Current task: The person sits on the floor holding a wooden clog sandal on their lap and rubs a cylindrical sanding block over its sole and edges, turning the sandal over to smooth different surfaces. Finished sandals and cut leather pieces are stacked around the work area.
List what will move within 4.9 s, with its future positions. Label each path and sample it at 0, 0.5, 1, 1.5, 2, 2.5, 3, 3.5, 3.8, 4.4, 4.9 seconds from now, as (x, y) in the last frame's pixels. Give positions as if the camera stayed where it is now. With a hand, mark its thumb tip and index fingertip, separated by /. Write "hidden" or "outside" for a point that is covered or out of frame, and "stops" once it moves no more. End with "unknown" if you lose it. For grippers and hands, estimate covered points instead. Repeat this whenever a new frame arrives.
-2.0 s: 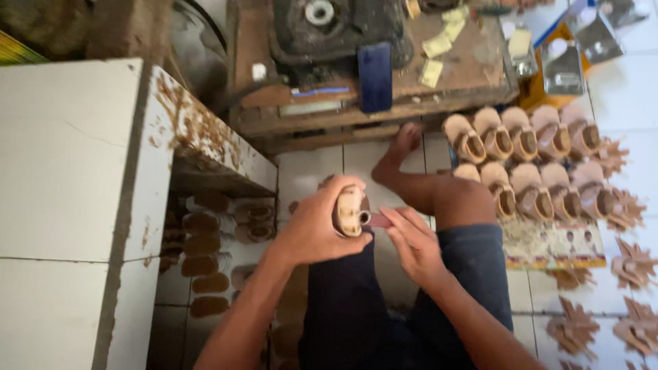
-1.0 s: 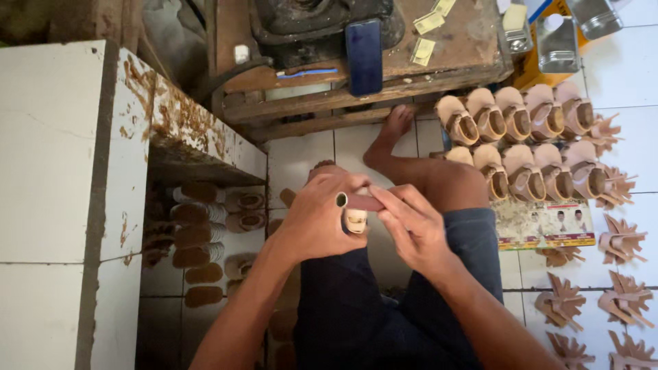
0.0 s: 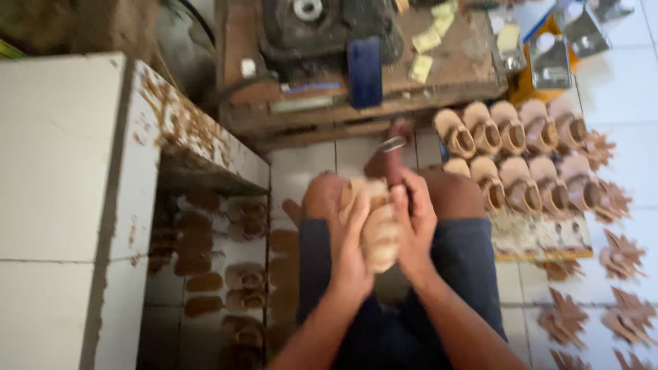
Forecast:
reddish cylindrical sanding tube: (395, 164) (369, 243) (382, 234) (396, 230) (334, 231) (360, 227) (377, 220) (367, 205) (367, 206) (346, 195) (358, 193)
small tan strapped sandal: (374, 226) (349, 218) (341, 217) (334, 217) (328, 203) (329, 205) (333, 209) (333, 210) (335, 209) stops
left hand: (369, 199)/(356, 173) (336, 194)/(348, 192) (332, 193)/(345, 185) (321, 196)/(331, 182) (321, 186)/(306, 170) (321, 187)/(309, 169) (325, 191)/(315, 171) (327, 193)/(319, 172) (329, 193)/(320, 173) stops
right hand: (395, 190)/(395, 174) (383, 246)/(380, 228) (395, 241)/(389, 223) (404, 241)/(399, 222) (361, 240)/(352, 220) (375, 228)/(365, 212) (389, 227)/(382, 208) (378, 217)/(370, 200) (379, 215)/(371, 197) (375, 210)/(370, 191) (377, 202)/(371, 184)

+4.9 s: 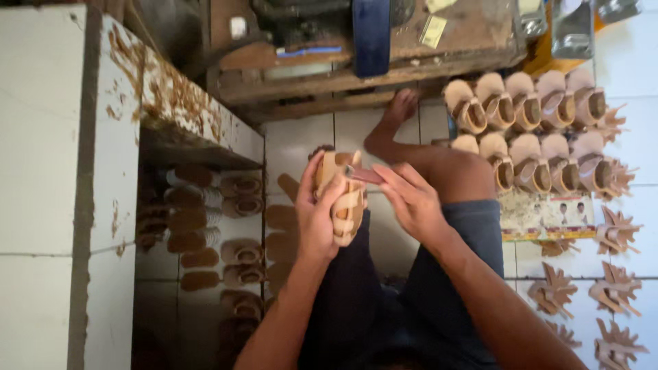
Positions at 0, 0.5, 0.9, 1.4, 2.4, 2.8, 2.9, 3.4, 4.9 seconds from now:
reddish cylindrical sanding tube: (365, 176) (386, 180) (421, 154) (427, 156) (437, 160) (440, 158) (428, 165) (369, 209) (380, 216)
small tan strapped sandal: (344, 197) (341, 193) (281, 191) (231, 227) (241, 223) stops
small tan strapped sandal: (241, 252) (241, 252) (241, 252) (235, 252) (226, 252) (242, 246) (246, 212) (337, 198) (346, 196)
left hand: (338, 179)/(324, 151) (336, 179)/(323, 152) (270, 186)/(259, 164) (244, 216)/(237, 201) (218, 211)/(213, 214) (223, 232)/(236, 224) (229, 203)/(241, 192) (333, 171)/(336, 155) (347, 172)/(347, 160)
right hand: (386, 186)/(380, 166) (402, 189)/(395, 169) (427, 168)/(422, 152) (436, 158)/(427, 161) (446, 169)/(441, 167) (443, 177)/(432, 179) (436, 183)/(424, 178) (390, 225)/(382, 201) (395, 223)/(388, 204)

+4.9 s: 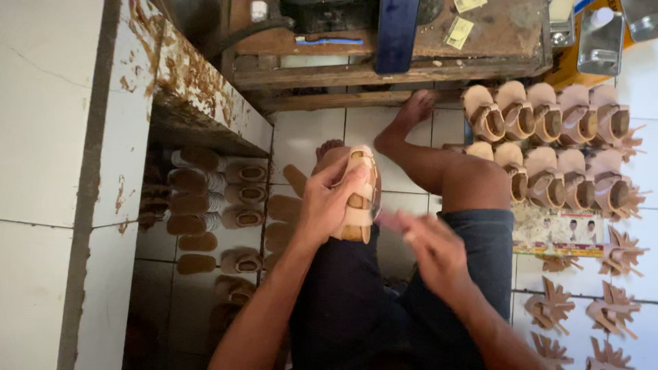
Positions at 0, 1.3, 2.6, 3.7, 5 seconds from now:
reddish cylindrical sanding tube: (390, 220) (366, 176) (375, 188) (395, 181) (395, 194)
small tan strapped sandal: (356, 195) (358, 196) (353, 208) (367, 174) (368, 184)
left hand: (359, 170)/(359, 157) (351, 163)/(363, 168) (377, 212)/(382, 183) (386, 207)/(387, 156) (385, 209)/(384, 154)
right hand: (406, 229)/(401, 207) (386, 204)/(385, 183) (400, 204)/(396, 183) (409, 200)/(407, 180) (405, 204)/(405, 182)

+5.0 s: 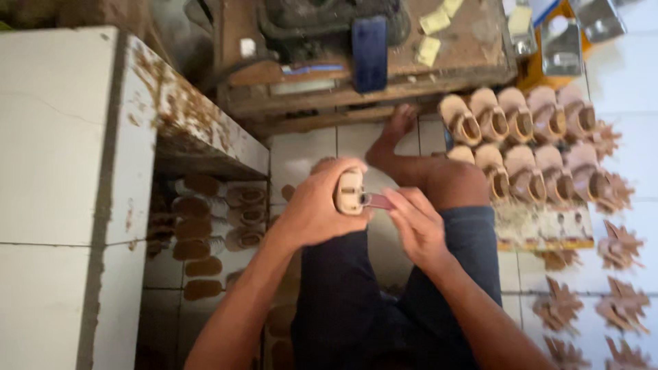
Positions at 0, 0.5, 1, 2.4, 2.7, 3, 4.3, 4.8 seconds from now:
reddish cylindrical sanding tube: (379, 201) (392, 192) (364, 206) (393, 233) (397, 239) (390, 248) (350, 219) (352, 223)
small tan strapped sandal: (351, 193) (350, 199) (357, 212) (359, 217) (358, 219) (362, 219) (336, 197) (339, 197)
left hand: (369, 215)/(363, 166) (369, 218)/(365, 169) (368, 223)/(370, 180) (347, 193)/(360, 192) (346, 192)/(360, 193) (349, 193)/(365, 196) (329, 175)/(311, 157) (332, 177)/(316, 158)
right hand: (390, 210)/(386, 190) (397, 205)/(394, 183) (394, 218)/(387, 199) (407, 242)/(404, 219) (407, 243)/(404, 225) (403, 249)/(400, 233) (372, 227)/(364, 207) (379, 231)/(371, 213)

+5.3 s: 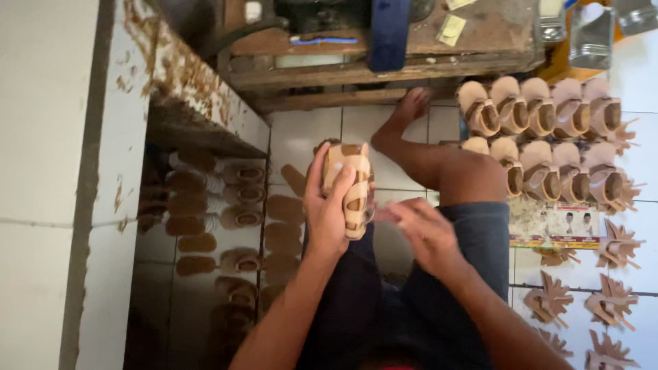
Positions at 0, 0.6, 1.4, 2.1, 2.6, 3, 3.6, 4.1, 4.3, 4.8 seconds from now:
reddish cylindrical sanding tube: (382, 215) (365, 201) (391, 181) (418, 185) (454, 214) (403, 203) hidden hidden hidden (487, 187)
small tan strapped sandal: (351, 190) (355, 196) (355, 198) (353, 200) (384, 190) (267, 203) (238, 252) (241, 253) (242, 238) (242, 238)
small tan strapped sandal: (240, 261) (240, 261) (240, 261) (240, 261) (240, 261) (240, 261) (241, 267) (242, 272) (242, 274) (252, 249)
left hand: (348, 171)/(332, 145) (352, 173)/(339, 144) (351, 180)/(339, 148) (355, 182)/(342, 148) (324, 196)/(329, 169) (254, 217)/(249, 199) (234, 223)/(230, 229) (235, 226)/(234, 232) (232, 230)/(233, 234) (216, 237)/(228, 223)
right hand: (395, 221)/(387, 202) (393, 210)/(387, 188) (406, 197)/(401, 175) (428, 197)/(422, 177) (404, 226)/(413, 196) (391, 209)/(394, 184) (461, 187)/(464, 166) unknown

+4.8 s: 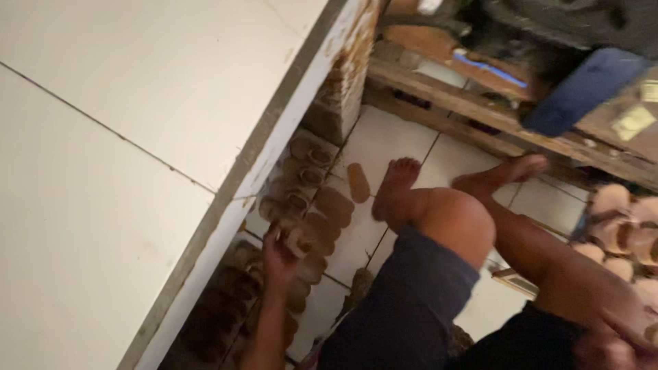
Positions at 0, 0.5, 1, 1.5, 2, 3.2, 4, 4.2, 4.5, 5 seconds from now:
reddish cylindrical sanding tube: (623, 331) (510, 300) (513, 301) (481, 291) (488, 290) (509, 264) (522, 294) (556, 280) (497, 284) (504, 287)
small tan strapped sandal: (295, 237) (465, 251) (464, 253) (470, 259) (471, 256) (470, 261) (467, 256) (469, 273) (464, 277) (461, 279)
left hand: (275, 216)/(289, 205) (494, 238)/(485, 206) (503, 245)/(488, 209) (507, 250)/(496, 215) (506, 250)/(495, 215) (496, 240)/(495, 215) (491, 244)/(491, 211) (504, 300)/(508, 229) (503, 314)/(522, 250) (501, 310)/(519, 255)
right hand: (584, 300)/(590, 278) (515, 325)/(535, 295) (514, 318)/(527, 293) (504, 321)/(522, 299) (502, 321)/(516, 298) (525, 298)/(540, 278) (516, 314)/(516, 288) (548, 307)/(549, 282) (516, 314)/(531, 291) (516, 304)/(527, 283)

